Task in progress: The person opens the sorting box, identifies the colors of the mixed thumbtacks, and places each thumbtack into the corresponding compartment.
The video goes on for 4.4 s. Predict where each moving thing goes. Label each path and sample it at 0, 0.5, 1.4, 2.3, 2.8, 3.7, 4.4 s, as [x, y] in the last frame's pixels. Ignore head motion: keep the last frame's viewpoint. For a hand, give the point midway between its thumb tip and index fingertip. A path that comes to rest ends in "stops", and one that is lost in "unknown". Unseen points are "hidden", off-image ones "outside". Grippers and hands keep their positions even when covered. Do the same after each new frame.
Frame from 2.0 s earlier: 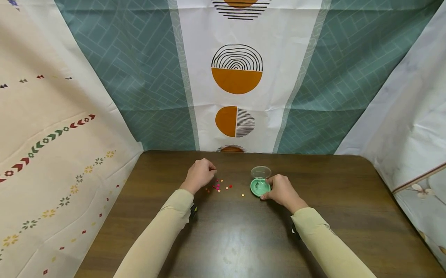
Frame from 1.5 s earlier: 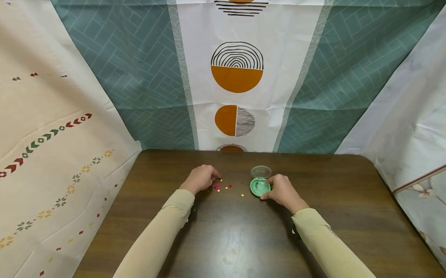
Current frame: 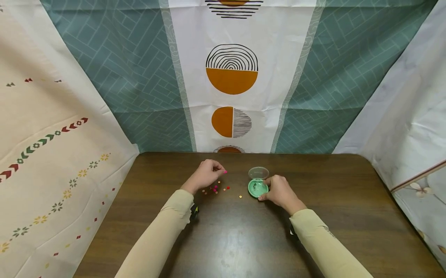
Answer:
pink thumbtack: [225, 171] [242, 175] hidden [259, 194] stops
left hand: [223, 173] [241, 176] [256, 194] [254, 191] [221, 171] [214, 187] [212, 187]

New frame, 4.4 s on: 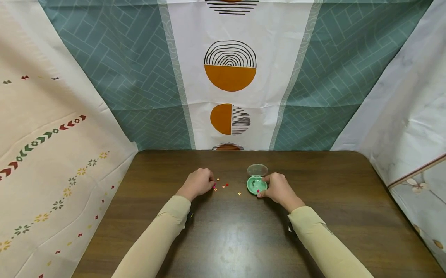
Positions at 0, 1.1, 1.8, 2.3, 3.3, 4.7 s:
pink thumbtack: [214, 184] [217, 174] [239, 175] [256, 187] hidden [260, 189]
left hand: [211, 184] [215, 176] [238, 176] [253, 189] [257, 192] [224, 172]

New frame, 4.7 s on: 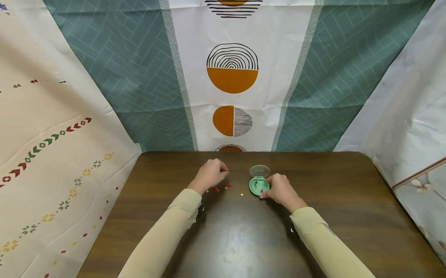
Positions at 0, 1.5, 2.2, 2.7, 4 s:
pink thumbtack: [226, 188] hidden hidden hidden [253, 184]
left hand: [226, 173] [220, 190] [222, 187] [222, 187] [251, 185]

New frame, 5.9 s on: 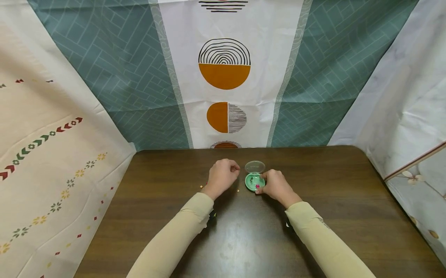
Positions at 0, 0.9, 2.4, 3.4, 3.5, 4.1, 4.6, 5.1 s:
pink thumbtack: [212, 185] [212, 185] [212, 185] [213, 185] [213, 185] [215, 175] [222, 166] [234, 168]
left hand: [237, 171] [206, 180] [209, 183] [211, 187] [211, 187] [212, 177] [218, 167] [233, 170]

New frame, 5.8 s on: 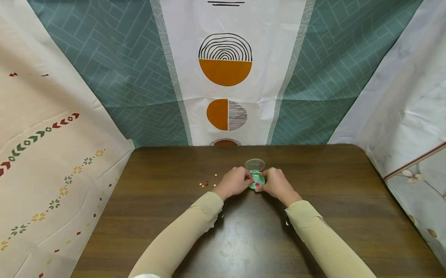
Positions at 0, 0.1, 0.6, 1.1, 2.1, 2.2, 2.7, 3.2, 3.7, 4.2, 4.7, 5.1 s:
pink thumbtack: [207, 181] [207, 181] [207, 181] [207, 181] [207, 181] [207, 181] [207, 181] hidden hidden hidden [198, 156] [213, 159]
left hand: [251, 182] [251, 183] [251, 186] [252, 185] [216, 162] [210, 163] [197, 177] [202, 181] [200, 181] [199, 180] [195, 158] [209, 160]

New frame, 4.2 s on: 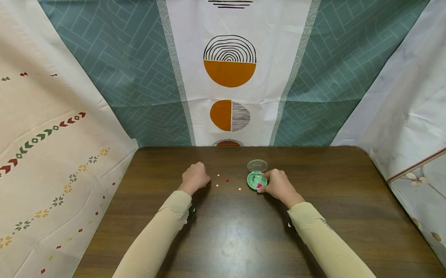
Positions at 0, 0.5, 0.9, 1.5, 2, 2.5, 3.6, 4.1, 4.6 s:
pink thumbtack: hidden [201, 156] [216, 159] [234, 163] [250, 172] [255, 181] stops
left hand: [202, 180] [199, 158] [212, 160] [232, 164] [247, 173] [254, 183] [230, 157] [205, 171] [213, 183]

